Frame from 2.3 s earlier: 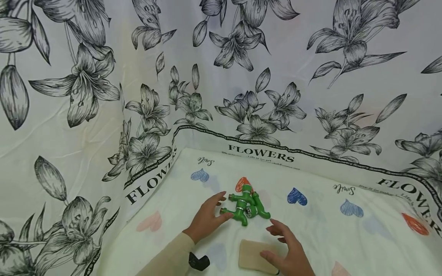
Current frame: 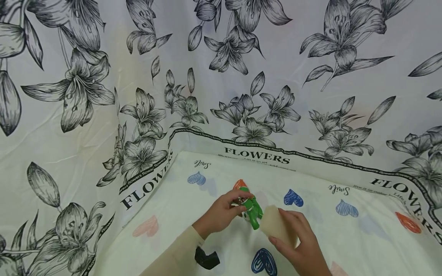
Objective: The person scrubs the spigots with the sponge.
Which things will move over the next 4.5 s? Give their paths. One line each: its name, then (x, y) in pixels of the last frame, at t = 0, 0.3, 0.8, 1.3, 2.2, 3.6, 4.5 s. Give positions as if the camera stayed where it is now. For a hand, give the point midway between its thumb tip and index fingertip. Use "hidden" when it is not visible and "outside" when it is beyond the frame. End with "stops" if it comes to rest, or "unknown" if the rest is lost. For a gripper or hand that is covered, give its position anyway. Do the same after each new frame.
beige sponge: (278, 225) (274, 222) (279, 215) (283, 212) (268, 225) (270, 225) (285, 215)
green spigot: (251, 212) (256, 207) (261, 213) (264, 217) (258, 203) (259, 203) (265, 219)
left hand: (246, 204) (252, 207) (255, 209) (257, 211) (252, 204) (254, 206) (256, 212)
right hand: (268, 224) (266, 221) (270, 214) (276, 209) (259, 224) (260, 222) (276, 213)

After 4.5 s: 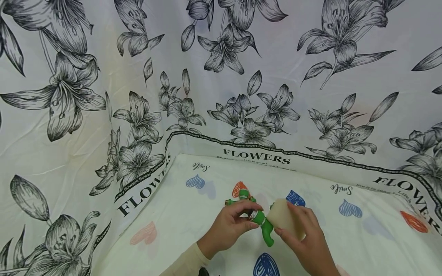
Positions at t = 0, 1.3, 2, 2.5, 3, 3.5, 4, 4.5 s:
beige sponge: (286, 219) (284, 223) (284, 220) (286, 221) (277, 233) (281, 226) (289, 219) (280, 225)
green spigot: (264, 224) (260, 214) (260, 225) (262, 225) (256, 219) (258, 222) (263, 224) (259, 224)
right hand: (276, 217) (276, 222) (277, 218) (278, 219) (269, 230) (272, 223) (281, 214) (271, 222)

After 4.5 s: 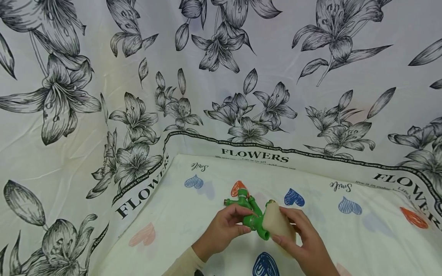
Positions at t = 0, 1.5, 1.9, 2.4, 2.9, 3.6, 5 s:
beige sponge: (278, 224) (278, 226) (273, 230) (273, 224) (266, 226) (272, 224) (273, 222)
green spigot: (257, 223) (258, 225) (255, 222) (254, 217) (249, 229) (257, 232) (256, 230)
left hand: (247, 222) (249, 224) (254, 226) (256, 227) (257, 235) stops
right hand: (269, 221) (270, 221) (265, 224) (266, 221) (258, 223) (264, 219) (265, 218)

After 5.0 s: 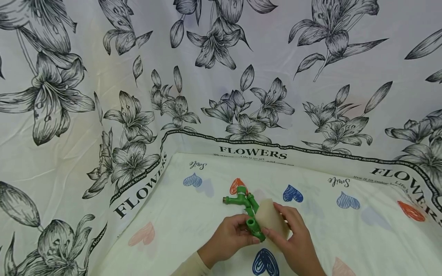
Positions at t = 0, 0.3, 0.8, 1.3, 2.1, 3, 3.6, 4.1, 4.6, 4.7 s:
beige sponge: (271, 219) (276, 218) (262, 229) (268, 224) (273, 221) (263, 227) (270, 232) (262, 231) stops
green spigot: (254, 227) (257, 225) (250, 214) (252, 226) (255, 224) (245, 205) (254, 215) (248, 207) (250, 207) (251, 210)
left hand: (256, 234) (255, 237) (252, 229) (256, 233) (255, 234) (245, 212) (251, 222) stops
right hand: (263, 215) (268, 212) (254, 226) (260, 218) (265, 215) (254, 222) (259, 218) (254, 225) (253, 227) (255, 224)

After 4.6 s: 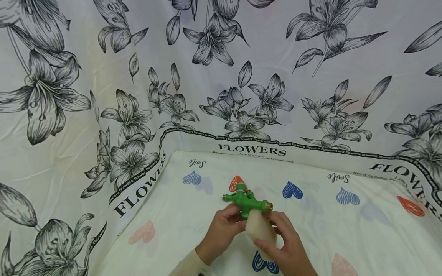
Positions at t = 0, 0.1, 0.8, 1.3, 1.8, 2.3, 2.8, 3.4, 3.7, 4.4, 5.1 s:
beige sponge: (260, 230) (263, 231) (263, 231) (258, 232) (266, 225) (261, 229) (254, 233) (266, 222) (265, 225) (254, 230) (260, 227)
right hand: (252, 225) (254, 221) (253, 221) (249, 227) (256, 216) (253, 221) (245, 229) (259, 215) (257, 216) (248, 226) (253, 217)

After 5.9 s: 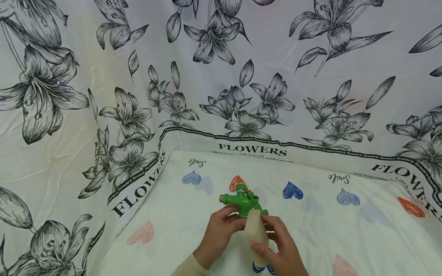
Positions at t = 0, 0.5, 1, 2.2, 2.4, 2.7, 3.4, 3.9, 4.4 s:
beige sponge: (256, 232) (259, 232) (265, 229) (266, 228) (263, 231) (262, 231) (265, 227) (263, 228) (268, 225)
green spigot: (243, 203) (246, 206) (251, 211) (252, 216) (248, 214) (243, 219) (245, 216) (243, 219) (247, 222)
left hand: (244, 215) (244, 218) (249, 220) (245, 220) (244, 216) (245, 222) (241, 217) (240, 222) (242, 225)
right hand: (250, 228) (252, 223) (256, 220) (258, 219) (255, 223) (254, 227) (260, 221) (258, 223) (263, 216)

